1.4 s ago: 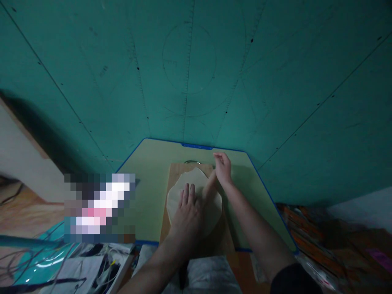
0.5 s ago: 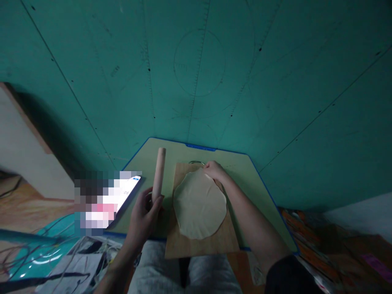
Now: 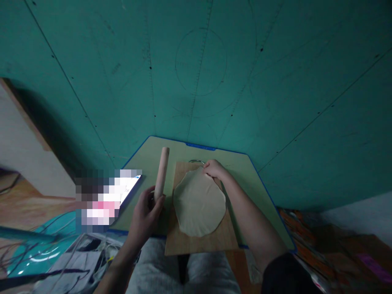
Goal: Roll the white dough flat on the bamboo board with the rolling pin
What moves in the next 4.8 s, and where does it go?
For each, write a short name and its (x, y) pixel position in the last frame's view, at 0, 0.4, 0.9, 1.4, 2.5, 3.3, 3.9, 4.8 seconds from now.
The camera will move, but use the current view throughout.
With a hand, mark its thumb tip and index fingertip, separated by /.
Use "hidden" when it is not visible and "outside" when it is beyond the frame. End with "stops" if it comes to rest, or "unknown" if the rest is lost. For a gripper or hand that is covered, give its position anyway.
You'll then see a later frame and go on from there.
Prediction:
wooden rolling pin: (160, 180) (161, 181) (162, 181) (162, 182) (163, 182) (163, 182) (202, 206) (195, 203)
left hand: (165, 196)/(159, 189) (165, 196)/(159, 189) (165, 197)/(162, 189) (165, 198)/(162, 190) (166, 197)/(161, 189) (165, 197)/(160, 190) (184, 213)/(190, 206) (191, 189)/(182, 174)
right hand: (204, 173)/(202, 173) (204, 175)/(205, 175) (203, 168)/(202, 167) (198, 178)/(197, 170) (204, 176)/(200, 179) (219, 198)/(212, 197) (227, 195)/(219, 187) (209, 184)/(206, 176)

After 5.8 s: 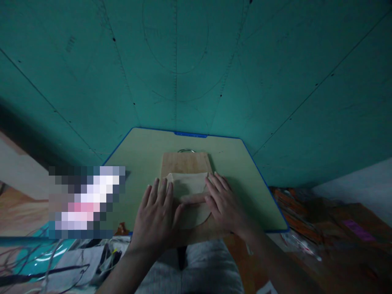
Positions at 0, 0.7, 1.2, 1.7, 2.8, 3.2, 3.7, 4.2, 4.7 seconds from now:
wooden rolling pin: (189, 200) (187, 183) (187, 179) (184, 182) (181, 182) (185, 184) (181, 176) (185, 177) (187, 174)
left hand: (182, 208)/(174, 185) (181, 175)/(167, 161) (183, 176)/(168, 163) (185, 189)/(173, 172) (173, 177)/(165, 167) (174, 179)/(168, 168) (172, 169)/(166, 161) (172, 160)/(167, 153) (178, 152)/(172, 147)
right hand: (208, 199)/(204, 181) (203, 166)/(200, 159) (198, 153)/(196, 149) (189, 151)/(186, 146) (190, 159)/(187, 155) (197, 168)/(195, 158) (198, 170)/(198, 161) (198, 181)/(199, 166) (197, 181)/(202, 165)

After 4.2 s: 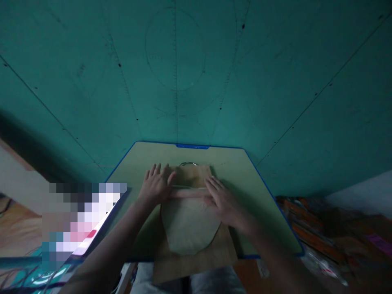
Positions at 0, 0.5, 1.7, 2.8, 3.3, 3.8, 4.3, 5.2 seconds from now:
wooden rolling pin: (187, 193) (189, 189) (193, 191) (190, 196) (194, 184) (190, 188) (192, 188) (193, 208)
left hand: (173, 175)/(168, 167) (179, 166)/(173, 161) (185, 170)/(184, 163) (180, 179)/(177, 168) (188, 166)/(181, 161) (187, 172)/(184, 165) (187, 173)/(182, 163) (171, 222)/(176, 202)
right hand: (201, 197)/(201, 180) (199, 197)/(204, 179) (196, 212)/(200, 188) (195, 209)/(203, 188) (203, 181)/(209, 170) (202, 179)/(204, 169) (203, 176)/(202, 169) (211, 215)/(207, 204)

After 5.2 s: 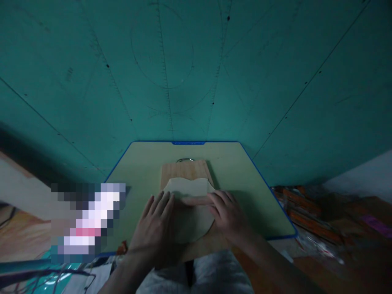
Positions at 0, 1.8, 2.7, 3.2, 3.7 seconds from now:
wooden rolling pin: (191, 201) (190, 192) (192, 211) (190, 208) (188, 190)
right hand: (209, 206)/(205, 197) (199, 174)/(199, 164) (206, 208)/(201, 187) (201, 208)/(200, 188) (199, 172)/(199, 166)

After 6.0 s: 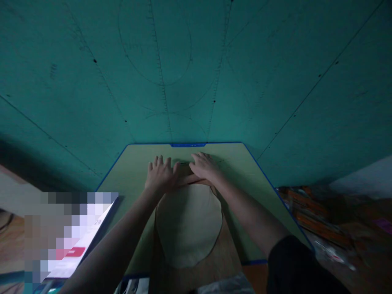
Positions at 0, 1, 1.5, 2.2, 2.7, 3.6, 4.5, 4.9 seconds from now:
wooden rolling pin: (186, 180) (191, 189) (147, 183) (146, 188) stops
left hand: (178, 164)/(170, 159) (186, 188)/(181, 183) (145, 186)/(141, 193) (179, 187)/(178, 187) (177, 184)/(178, 187) (182, 197)/(187, 187) (176, 267)/(178, 264) (176, 265)/(178, 263)
right hand: (191, 162)/(192, 159) (207, 181)/(202, 169) (210, 187)/(206, 182) (203, 187)/(202, 190) (202, 188)/(202, 192) (192, 198)/(189, 197) (186, 258)/(189, 259) (188, 253)/(190, 256)

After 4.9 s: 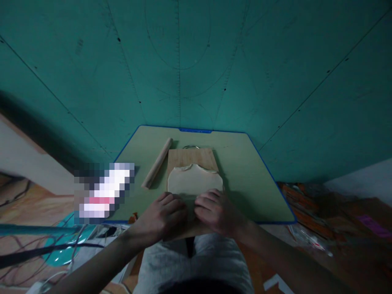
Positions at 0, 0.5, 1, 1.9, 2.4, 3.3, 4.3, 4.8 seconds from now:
left hand: (185, 218)/(186, 218) (189, 213)/(192, 209) (170, 207)/(173, 193) (170, 204)/(173, 193) stops
right hand: (195, 213)/(196, 216) (192, 210)/(192, 205) (184, 215)/(184, 198) (183, 211)/(182, 190) (177, 208)/(177, 188) (189, 208)/(189, 185) (188, 206)/(187, 185) (195, 206)/(194, 184)

